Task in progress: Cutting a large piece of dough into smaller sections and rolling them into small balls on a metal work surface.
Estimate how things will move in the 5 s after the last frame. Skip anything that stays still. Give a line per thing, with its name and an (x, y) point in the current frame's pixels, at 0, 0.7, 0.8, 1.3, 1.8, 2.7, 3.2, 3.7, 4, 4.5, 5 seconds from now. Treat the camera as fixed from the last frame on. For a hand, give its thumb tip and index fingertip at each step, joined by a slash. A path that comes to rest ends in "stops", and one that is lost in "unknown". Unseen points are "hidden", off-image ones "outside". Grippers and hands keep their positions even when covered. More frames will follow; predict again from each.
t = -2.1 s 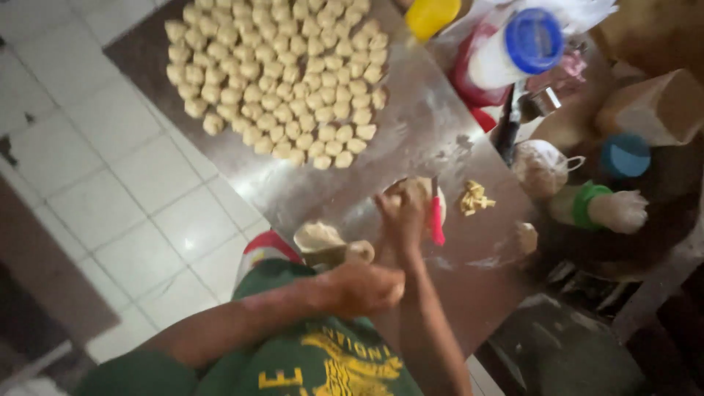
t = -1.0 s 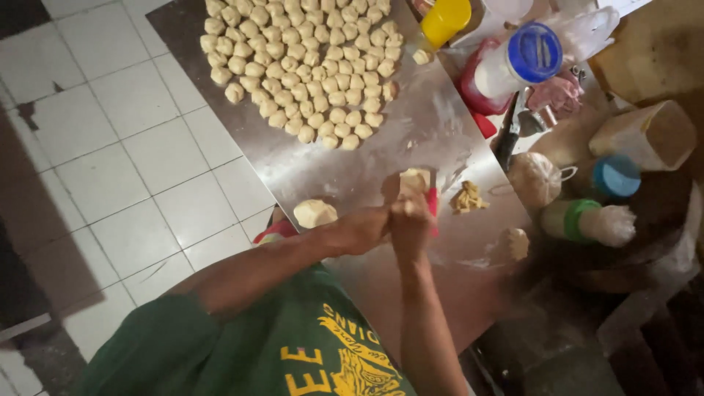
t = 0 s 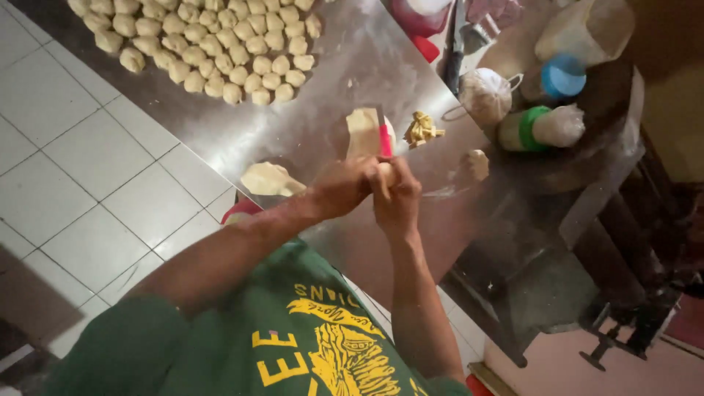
long strip of dough: (273, 181) (255, 184) (260, 184) (269, 188) (251, 179) (260, 186) (264, 186) (261, 187) (253, 182) (269, 187) (264, 192)
left hand: (383, 187)/(371, 183) (322, 204)/(305, 137) (329, 204)/(316, 142) (357, 190)/(351, 180) (320, 200)/(306, 137) (350, 229)/(355, 224) (327, 206)/(324, 174) (341, 200)/(340, 201) (313, 190)/(301, 144) (334, 194)/(333, 191) (329, 198)/(329, 196)
right hand: (376, 164)/(373, 174) (304, 154)/(313, 131) (311, 185)/(313, 166) (360, 159)/(360, 153) (316, 116)/(328, 104) (322, 136)/(339, 123) (319, 190)/(325, 184) (343, 155)/(340, 150) (323, 134)/(339, 104) (345, 177)/(348, 164) (330, 151)/(337, 144)

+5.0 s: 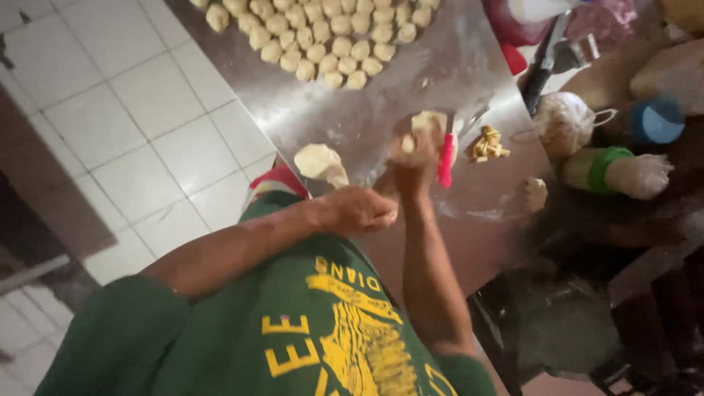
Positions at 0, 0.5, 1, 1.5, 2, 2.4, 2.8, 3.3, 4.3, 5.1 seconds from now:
long strip of dough: (323, 166) (327, 162) (322, 156) (310, 155) (319, 153) (312, 147) (311, 143) (310, 138) (338, 167) (290, 112)
left hand: (387, 188)/(386, 186) (370, 199)/(382, 133) (390, 174)/(379, 178) (379, 194)/(365, 133) (387, 172)/(380, 170) (374, 183)/(370, 181) (348, 164)/(357, 103) (373, 157)/(364, 165) (346, 173)/(341, 170) (297, 135)/(319, 81)
right hand: (399, 140)/(408, 135) (359, 171)/(365, 164) (394, 148)/(395, 153) (368, 134)/(386, 108) (400, 159)/(406, 140) (374, 117)/(388, 117) (338, 140)/(351, 110) (377, 140)/(377, 142) (360, 163)/(368, 148) (320, 88)/(342, 73)

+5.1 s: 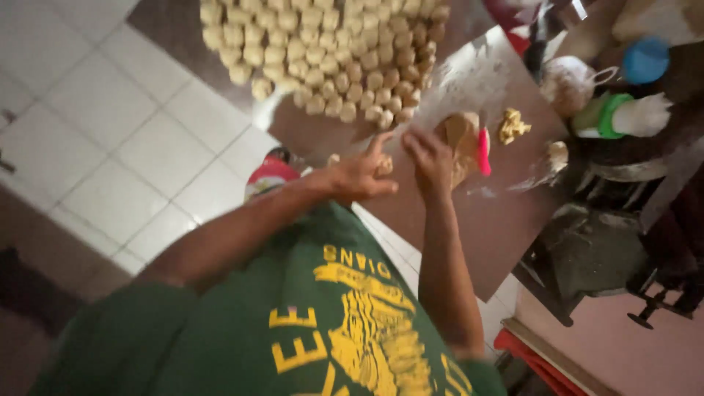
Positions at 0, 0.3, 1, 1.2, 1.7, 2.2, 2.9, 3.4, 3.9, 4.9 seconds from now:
long strip of dough: (382, 167) (414, 176) (412, 222) (388, 220) (379, 207) (361, 212) (374, 219) (402, 215) (390, 233) (388, 224)
left hand: (393, 184)/(400, 134) (405, 195)/(412, 159) (417, 224)/(413, 219) (407, 231)/(393, 190) (377, 219)/(376, 205) (369, 229)/(361, 232) (379, 242)/(365, 203) (398, 223)/(381, 227) (403, 272)/(396, 183) (392, 239)/(380, 235)
right hand: (398, 139)/(411, 120) (395, 174)/(406, 160) (398, 168)/(404, 152) (371, 166)/(382, 139) (378, 202)/(389, 192) (371, 189)/(371, 183) (360, 225)/(370, 212) (398, 205)/(397, 203) (404, 199)/(407, 179) (391, 189)/(397, 178)

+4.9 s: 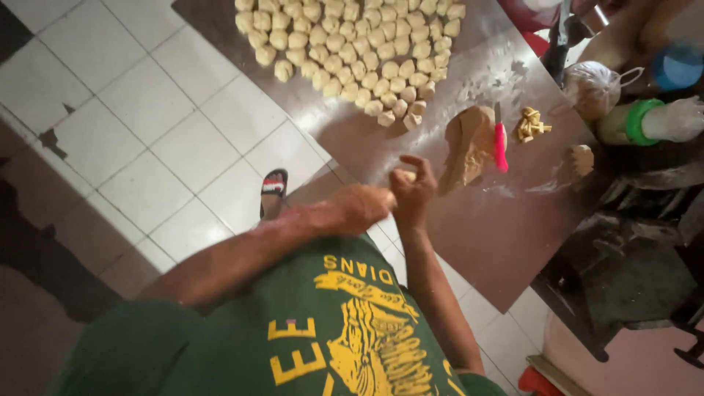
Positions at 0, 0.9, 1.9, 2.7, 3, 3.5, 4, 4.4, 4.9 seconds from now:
long strip of dough: (389, 201) (385, 176) (344, 195) hidden hidden (347, 186) (338, 204) (330, 222) hidden
left hand: (393, 216)/(381, 214) (392, 191)/(377, 182) (361, 226)/(358, 155) (377, 200)/(366, 200) (389, 260)/(383, 241) (354, 202)/(345, 161) (355, 188)/(346, 194) (338, 226)/(346, 211) (355, 186)/(349, 195)
right hand: (396, 170)/(401, 159) (400, 163)/(393, 164) (360, 177)/(368, 158) (374, 174)/(373, 176) (355, 155)/(370, 146) (333, 186)/(342, 186) (358, 169)/(358, 173) (323, 154)/(347, 133) (386, 196)/(402, 190)

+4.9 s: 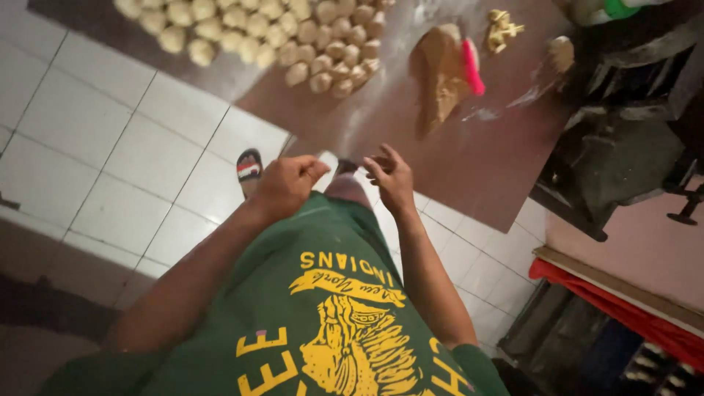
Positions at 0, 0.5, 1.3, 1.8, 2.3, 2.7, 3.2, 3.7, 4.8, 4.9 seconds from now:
knife with pink-red handle: (471, 62) (481, 40) (489, 25) (485, 34) (482, 90) (515, 75) hidden hidden hidden hidden
long strip of dough: hidden hidden hidden (450, 76) (448, 85) (405, 107) (390, 120) (390, 127) (411, 115) (409, 117)
left hand: (326, 164)/(323, 174) (435, 100)/(432, 86) (455, 47)/(449, 37) (447, 53)/(446, 40) (433, 103)/(427, 94) (377, 134)/(364, 109) (440, 112)/(448, 91) (437, 149)/(438, 106) (464, 100)/(447, 94) (457, 112)/(441, 103)
right hand: (364, 158)/(379, 144) (465, 65)/(478, 53) (474, 54)/(479, 32) (476, 66)/(478, 45) (476, 123)/(476, 101) (498, 97)/(506, 75) (461, 132)/(461, 143) (483, 169)/(480, 174) (485, 97)/(474, 86) (460, 97)/(452, 81)

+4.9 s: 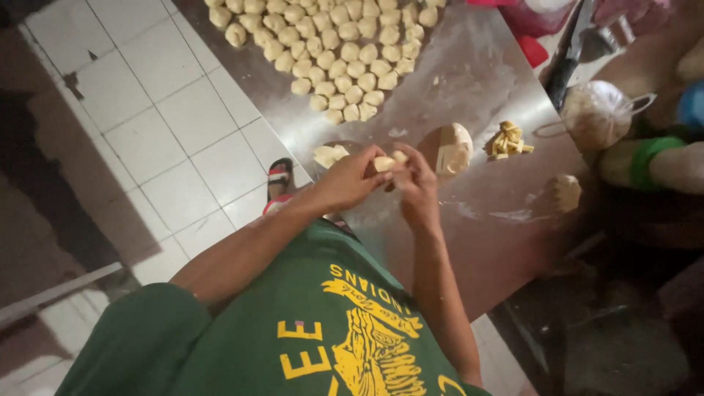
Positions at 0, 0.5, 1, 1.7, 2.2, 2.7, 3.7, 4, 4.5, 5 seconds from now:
long strip of dough: (347, 160) (294, 137) (284, 155) (319, 156) (306, 145) (312, 163) (317, 151) (336, 166) (315, 154) (336, 147)
left hand: (392, 178)/(387, 165) (326, 155)/(330, 144) (313, 179)/(321, 177) (312, 157)/(311, 143) (339, 153)/(345, 136) (305, 158)/(302, 138) (385, 148)/(386, 155) (375, 179)/(380, 179) (303, 136)/(297, 108) (372, 158)/(370, 155)
right hand: (394, 162)/(400, 148) (323, 141)/(331, 140) (305, 127)/(318, 120) (311, 152)/(319, 137) (355, 134)/(349, 124) (284, 110)/(302, 116) (398, 139)/(391, 120) (371, 132)/(373, 114) (257, 86)/(264, 72) (373, 141)/(372, 142)

